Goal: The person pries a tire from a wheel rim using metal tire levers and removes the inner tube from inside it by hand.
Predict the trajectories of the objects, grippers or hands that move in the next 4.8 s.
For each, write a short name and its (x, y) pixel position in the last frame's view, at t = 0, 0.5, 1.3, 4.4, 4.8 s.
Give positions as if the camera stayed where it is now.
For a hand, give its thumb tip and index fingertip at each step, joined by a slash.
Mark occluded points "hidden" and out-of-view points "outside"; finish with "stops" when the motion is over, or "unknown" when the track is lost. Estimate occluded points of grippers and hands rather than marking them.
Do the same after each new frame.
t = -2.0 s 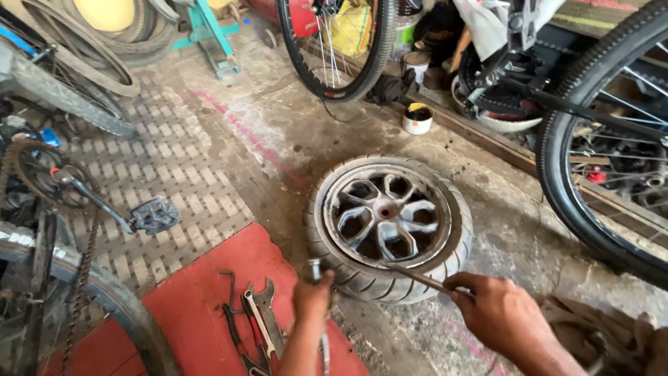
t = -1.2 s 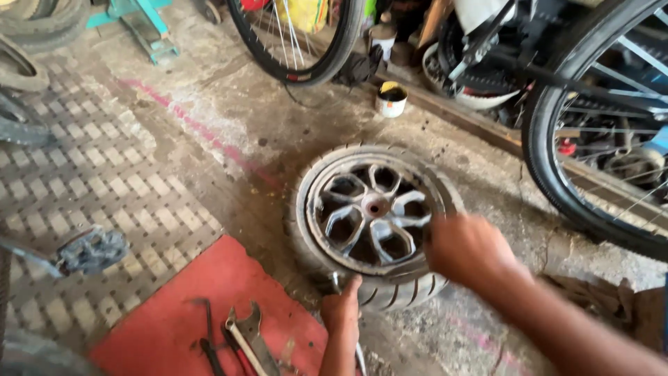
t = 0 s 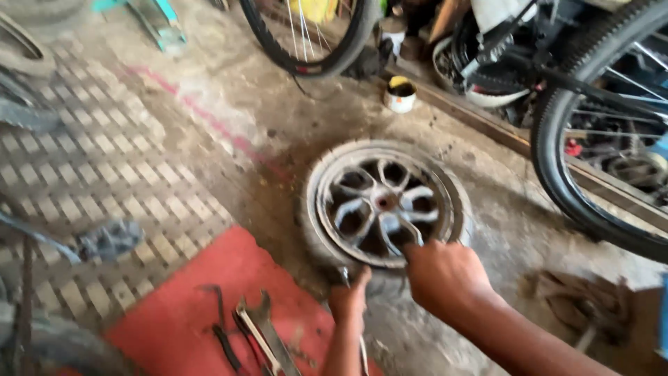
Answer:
metal lever rod with bolt head: (354, 319) (346, 262) (350, 267) hidden hidden
left hand: (367, 271)/(360, 292) (341, 244)/(345, 243) (371, 258)/(364, 259) (358, 304)/(353, 302) (440, 250)/(434, 255)
right hand: (420, 271)/(420, 270) (424, 275)/(423, 273) (427, 273)/(424, 270) (406, 287)/(400, 272) (452, 297)/(451, 293)

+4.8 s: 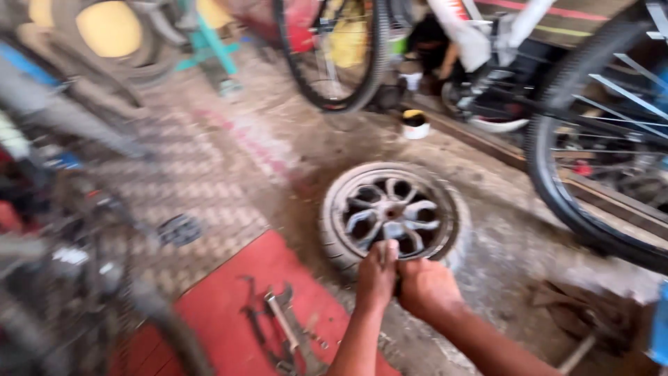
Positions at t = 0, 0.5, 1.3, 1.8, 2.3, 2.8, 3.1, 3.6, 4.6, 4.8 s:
long metal tire lever: hidden (406, 282) (491, 175) (488, 197) (474, 208) (448, 202) (423, 195) (435, 206) (455, 225) (453, 227)
metal lever rod with bolt head: hidden (360, 231) (377, 215) (393, 212) (405, 208) (391, 204) (392, 207) (394, 203) (392, 171) (384, 175)
left hand: (392, 243)/(394, 250) (369, 215)/(374, 224) (380, 209)/(380, 219) (395, 207)/(394, 215) (408, 202)/(408, 206) (402, 197)/(396, 195) (405, 199)/(402, 201) (400, 193)/(401, 194) (393, 167)/(394, 167) (385, 171)/(387, 172)
right hand: (401, 281)/(403, 279) (403, 301)/(404, 286) (543, 103)/(515, 135) (509, 151)/(497, 173) (491, 171)/(482, 192) (454, 163)/(447, 177) (407, 178)/(414, 181) (404, 203)/(408, 194) (399, 210)/(400, 201) (395, 211)/(397, 196)

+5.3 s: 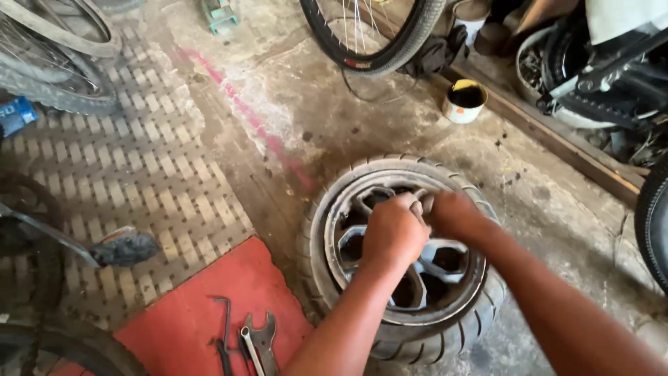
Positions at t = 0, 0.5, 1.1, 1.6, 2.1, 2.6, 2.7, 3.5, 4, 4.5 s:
small alloy wheel with tire: (404, 256) (404, 256) (404, 256) (404, 256) (404, 256) (404, 256) (404, 256) (402, 250) (408, 250) (398, 234)
long metal tire lever: (472, 206) (432, 107) (414, 120) (501, 160) (533, 369) outside (488, 375) (482, 350) (448, 271) (418, 247)
metal lever rod with bolt head: (417, 214) (416, 214) (431, 195) (422, 189) (420, 179) (424, 178) (424, 181) hidden hidden (396, 188)
left hand: (415, 203)/(416, 208) (418, 198)/(415, 210) (434, 194)/(425, 193) (427, 182)/(426, 176) (422, 173)/(421, 174) (425, 173)/(423, 176) (427, 173)/(424, 176) (424, 185)/(411, 185) (432, 199)/(410, 203) (412, 185)/(396, 184)
right hand: (418, 214)/(421, 201) (466, 47)/(444, 79) (438, 65)/(423, 93) (553, 150)/(529, 158) outside outside outside (500, 338)/(486, 336) (452, 241)/(442, 246) (417, 214)/(410, 215)

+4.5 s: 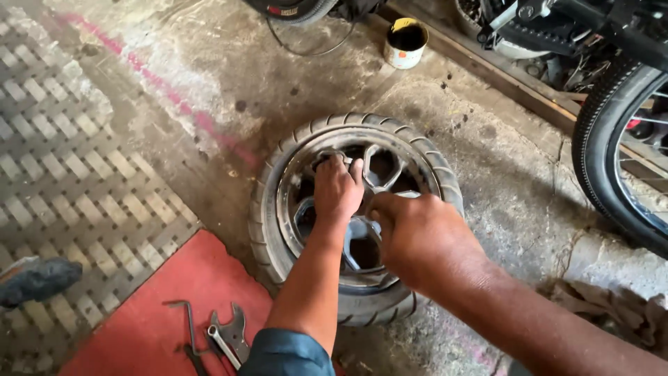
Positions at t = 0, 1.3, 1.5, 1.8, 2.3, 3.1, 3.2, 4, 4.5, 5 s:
small alloy wheel with tire: (356, 217) (355, 231) (362, 233) (359, 227) (369, 237) (362, 226) (338, 217) (329, 195) (327, 197) (329, 201)
long metal tire lever: (388, 256) (367, 223) (369, 221) (397, 209) (430, 236) (424, 229) (400, 227) (409, 257) (458, 300) (418, 326)
metal lever rod with bolt head: (344, 164) hidden hidden (337, 177) (343, 179) (335, 207) (310, 197) (309, 179) (308, 182) (313, 183)
left hand: (363, 158)/(344, 158) (356, 184)/(345, 176) (351, 177)/(347, 174) (355, 174)/(339, 185) (361, 171)/(338, 170) (347, 262)/(315, 219) (325, 248)/(302, 204) (306, 223)/(293, 190) stops
right hand: (381, 217)/(372, 214) (338, 150)/(330, 139) (332, 140)/(328, 129) (382, 128)/(385, 125) (435, 162)/(441, 145) (428, 163)/(429, 153) (420, 168)/(418, 165) (445, 238)/(457, 251) (499, 327)/(494, 306) (448, 333)/(442, 314)

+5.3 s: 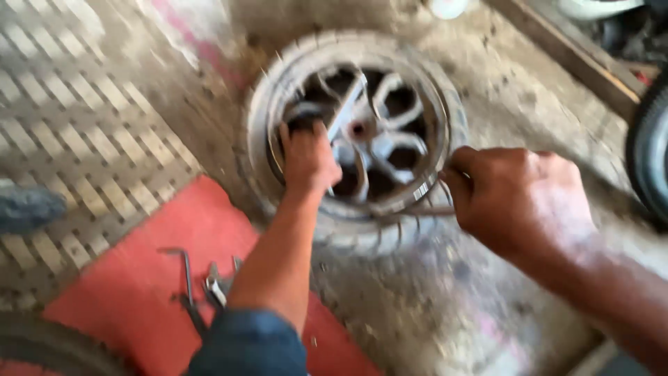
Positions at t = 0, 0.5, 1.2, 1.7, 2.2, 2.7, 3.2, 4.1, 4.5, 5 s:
small alloy wheel with tire: (353, 142) (343, 131) (350, 135) (356, 144) (378, 159) (352, 125) stops
long metal tire lever: (438, 210) (412, 166) (396, 150) (392, 143) (410, 152) (392, 121) (384, 106) (381, 109) (377, 105) (386, 105)
metal lever rod with bolt head: (337, 122) (329, 106) (335, 116) (338, 128) (357, 146) (332, 117) (334, 118) (332, 115) (332, 118) (335, 112)
left hand: (328, 161)/(318, 130) (327, 151)/(315, 121) (336, 158)/(318, 131) (344, 163)/(318, 124) (362, 177)/(333, 143) (361, 164)/(334, 136) (345, 157)/(318, 129) (345, 158)/(320, 133) (343, 156)/(319, 133) (339, 151)/(316, 127)
right hand: (440, 180)/(452, 187) (411, 125)/(422, 129) (364, 98)/(374, 98) (340, 115)/(361, 89) (361, 108)/(368, 99) (353, 98)/(363, 73) (337, 34)/(346, 38) (338, 38)/(349, 49) (320, 41)/(334, 44) (342, 13)/(349, 12)

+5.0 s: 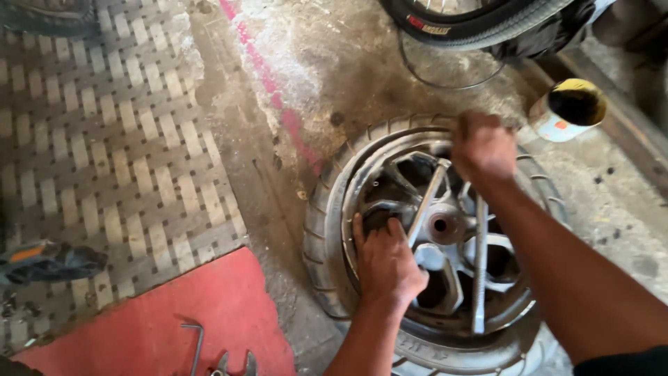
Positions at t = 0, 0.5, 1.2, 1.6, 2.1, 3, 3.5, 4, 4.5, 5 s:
small alloy wheel with tire: (438, 245) (429, 232) (422, 255) (421, 251) (425, 237) (423, 240) (418, 235) (421, 229) (433, 256) (428, 244)
long metal tire lever: (481, 228) (529, 243) (474, 271) (491, 295) (495, 272) (485, 261) (496, 373) outside outside outside
metal lever rod with bolt head: (420, 219) (412, 199) (397, 219) (402, 214) (410, 210) (407, 214) (408, 211) (408, 201) (410, 227) (410, 227)
left hand: (413, 264)/(394, 229) (408, 253)/(386, 209) (381, 264)/(382, 210) (384, 265)/(379, 210) (389, 259)/(384, 207) (386, 264)/(383, 211) (387, 259)/(381, 210) (383, 250)/(380, 198) (433, 312)/(409, 278) (417, 301)/(399, 291)
right hand: (456, 122)/(463, 121) (516, 166)/(535, 160) (464, 197)/(509, 214) (533, 238)/(533, 238) (525, 190)/(547, 199) (510, 195)/(530, 215) outside outside outside outside

